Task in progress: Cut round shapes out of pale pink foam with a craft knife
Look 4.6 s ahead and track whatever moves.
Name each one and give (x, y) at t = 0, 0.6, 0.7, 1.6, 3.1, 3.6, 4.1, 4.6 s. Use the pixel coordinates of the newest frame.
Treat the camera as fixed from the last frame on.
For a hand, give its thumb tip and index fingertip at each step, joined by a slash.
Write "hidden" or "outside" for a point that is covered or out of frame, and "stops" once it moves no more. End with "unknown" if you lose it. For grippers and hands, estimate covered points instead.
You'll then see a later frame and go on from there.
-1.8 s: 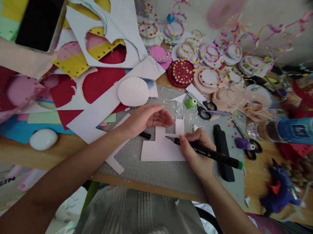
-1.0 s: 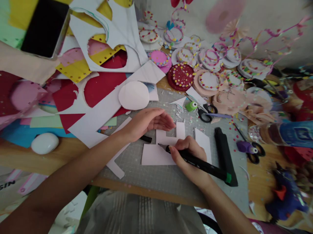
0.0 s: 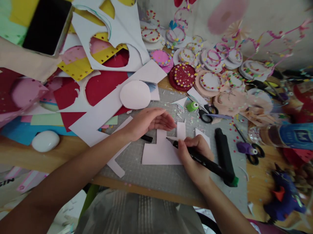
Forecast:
black marker with green end: (204, 162) (199, 163) (198, 162) (196, 163) (214, 155) (221, 151) (224, 150) (218, 151)
right hand: (179, 141)/(187, 151) (175, 143)/(184, 152) (173, 144)/(183, 153) (169, 152)/(180, 160) (188, 152)/(201, 159) (193, 144)/(205, 154) (196, 139)/(208, 149) (193, 135)/(201, 147)

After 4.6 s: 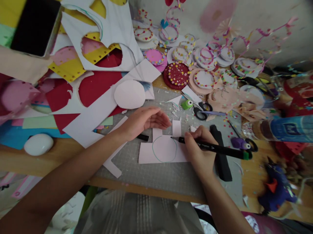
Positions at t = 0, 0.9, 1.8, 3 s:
black marker with green end: (211, 148) (199, 151) (217, 145) (208, 149)
right hand: (188, 133)/(195, 144) (174, 137)/(181, 145) (191, 135)/(201, 144) (181, 149)/(194, 154)

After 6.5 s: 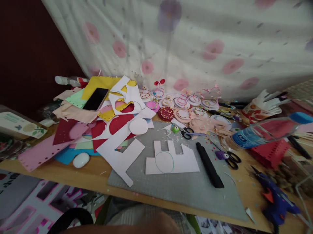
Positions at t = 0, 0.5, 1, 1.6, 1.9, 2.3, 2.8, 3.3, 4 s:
black marker with green end: hidden (223, 191) (231, 163) (231, 158) stops
black marker cap: hidden (193, 192) (226, 144) (221, 144) stops
black craft knife: (209, 164) (209, 164) (209, 164) (209, 169) (193, 162) (194, 162) (187, 156) (188, 152) (188, 154)

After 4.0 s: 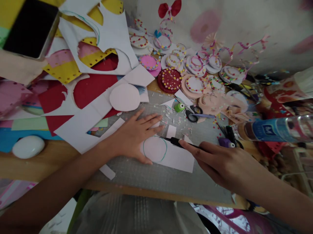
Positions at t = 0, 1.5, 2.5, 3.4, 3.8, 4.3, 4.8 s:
notched pale pink foam piece: (169, 153) (171, 154) (177, 149) stops
black craft knife: (192, 148) (193, 175) (201, 174) (198, 171) (196, 170) (195, 174) (191, 186)
left hand: (152, 165)/(164, 127) (153, 162)/(164, 127) (165, 167)/(165, 134) (166, 166)/(165, 134) stops
right hand: (201, 156)/(181, 142) (198, 185)/(187, 158) (207, 182)/(194, 158) (204, 177)/(190, 155) (201, 176)/(187, 153) (199, 186)/(186, 159) (195, 196)/(186, 167)

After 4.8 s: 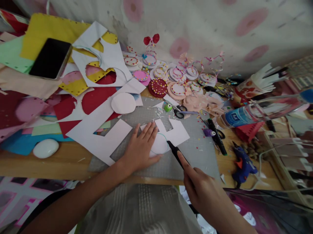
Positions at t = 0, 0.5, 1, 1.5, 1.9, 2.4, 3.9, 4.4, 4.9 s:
black craft knife: (182, 166) (183, 172) (206, 168) (176, 168) (174, 169) (174, 169) (186, 162) (187, 156) (189, 148)
left hand: (162, 154)/(158, 128) (162, 154)/(158, 128) (156, 164)/(156, 127) (152, 167)/(154, 129) (152, 165)/(154, 129) unknown
right hand: (186, 173)/(178, 153) (186, 181)/(180, 159) (206, 177)/(201, 153) (179, 173)/(167, 157) (180, 174)/(166, 157) (180, 173)/(167, 156) (202, 170)/(175, 158) (202, 161)/(177, 155) (200, 148)/(179, 148)

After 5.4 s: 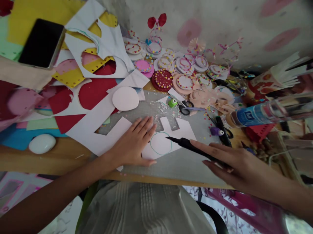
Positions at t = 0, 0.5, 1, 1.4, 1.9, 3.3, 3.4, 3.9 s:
black craft knife: (201, 151) (172, 174) (168, 174) (174, 171) hidden (179, 177) stops
left hand: (155, 161)/(157, 126) (155, 166)/(156, 128) (154, 165)/(156, 128) (154, 164)/(155, 127) (155, 161)/(154, 126) (159, 156)/(154, 146) (158, 155)/(155, 145) (159, 154)/(156, 144)
right hand: (208, 157)/(192, 140) (176, 184)/(168, 161) (173, 186)/(164, 162) (183, 186)/(168, 163) unknown

